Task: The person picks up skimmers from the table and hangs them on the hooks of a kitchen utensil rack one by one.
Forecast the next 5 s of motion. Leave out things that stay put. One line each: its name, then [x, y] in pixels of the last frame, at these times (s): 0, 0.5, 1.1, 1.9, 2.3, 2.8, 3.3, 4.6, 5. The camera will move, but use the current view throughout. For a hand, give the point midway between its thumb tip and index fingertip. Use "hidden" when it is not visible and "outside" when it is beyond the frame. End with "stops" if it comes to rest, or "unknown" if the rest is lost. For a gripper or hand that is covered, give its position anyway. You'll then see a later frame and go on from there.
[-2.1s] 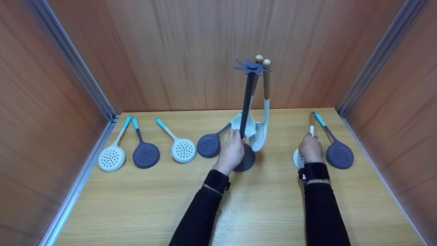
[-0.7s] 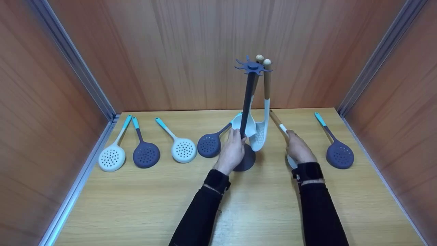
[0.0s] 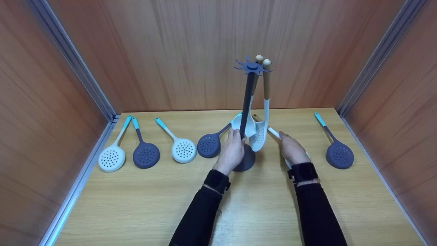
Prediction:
white skimmer with wooden handle: [279, 135] [281, 137] [284, 133] [288, 127] [290, 123] [292, 118] [296, 116] stops
right hand: [280, 138] [280, 141] [284, 137] [288, 132] [289, 128] [291, 123] [294, 120] stops

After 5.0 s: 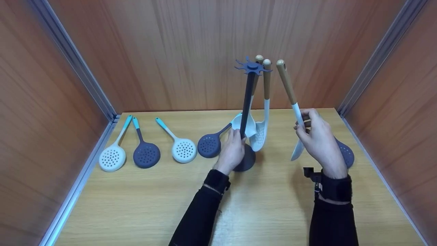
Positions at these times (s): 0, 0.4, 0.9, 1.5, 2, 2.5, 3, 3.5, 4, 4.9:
white skimmer with wooden handle: [298, 114] [298, 116] [297, 116] [294, 117] [291, 117] [285, 117] [278, 117] [275, 117] [271, 118] [267, 117]
right hand: [294, 120] [295, 122] [293, 122] [290, 122] [288, 122] [282, 122] [274, 124] [270, 124] stops

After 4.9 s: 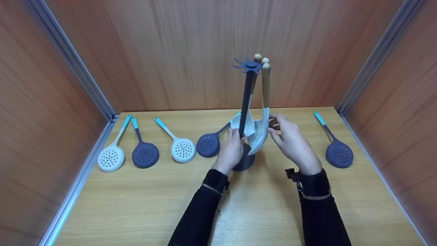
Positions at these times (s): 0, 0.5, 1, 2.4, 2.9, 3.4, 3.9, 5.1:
right hand: [265, 123] [277, 120] [287, 119] [307, 123] [312, 126] [315, 130] [317, 132] [315, 138]

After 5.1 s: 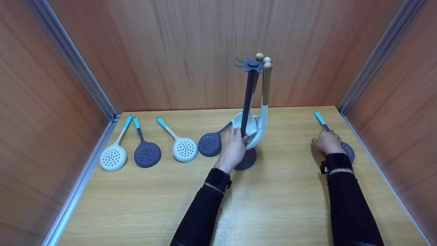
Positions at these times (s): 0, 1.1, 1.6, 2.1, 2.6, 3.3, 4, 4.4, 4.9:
dark gray skimmer with turquoise handle: [333, 136] [314, 135] [313, 136] [313, 136] [309, 137] [307, 137] [302, 128] [301, 125] [300, 123]
right hand: [317, 137] [304, 136] [301, 137] [303, 136] [304, 136] [301, 135] [297, 127] [295, 123] [295, 122]

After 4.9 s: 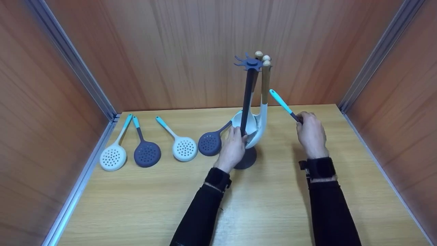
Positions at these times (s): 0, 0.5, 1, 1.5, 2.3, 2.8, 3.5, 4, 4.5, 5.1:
dark gray skimmer with turquoise handle: [300, 122] [301, 119] [302, 117] [305, 114] [305, 113] [298, 114] [292, 113] [287, 113] [285, 114] [280, 115]
right hand: [295, 120] [295, 118] [297, 116] [299, 113] [300, 112] [294, 113] [287, 111] [282, 111] [280, 112] [275, 115]

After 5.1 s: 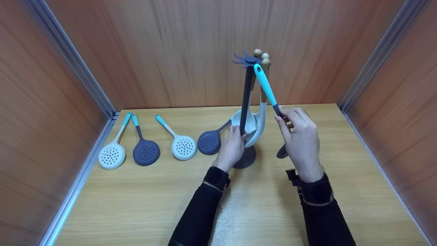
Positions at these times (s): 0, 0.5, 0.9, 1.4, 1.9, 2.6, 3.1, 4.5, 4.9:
dark gray skimmer with turquoise handle: [279, 114] [267, 116] [262, 117] [263, 117] [263, 117] [268, 114] [274, 110] [281, 106] [281, 106]
dark utensil rack with hooks: [245, 105] [245, 105] [246, 105] [247, 106] [247, 106] [251, 104] [255, 102] [257, 103] [262, 102]
left hand: [241, 133] [241, 133] [242, 133] [243, 134] [243, 133] [245, 131] [249, 130] [251, 130] [255, 130]
right hand: [274, 114] [262, 117] [257, 120] [257, 119] [260, 117] [265, 115] [271, 112] [259, 113] [261, 109]

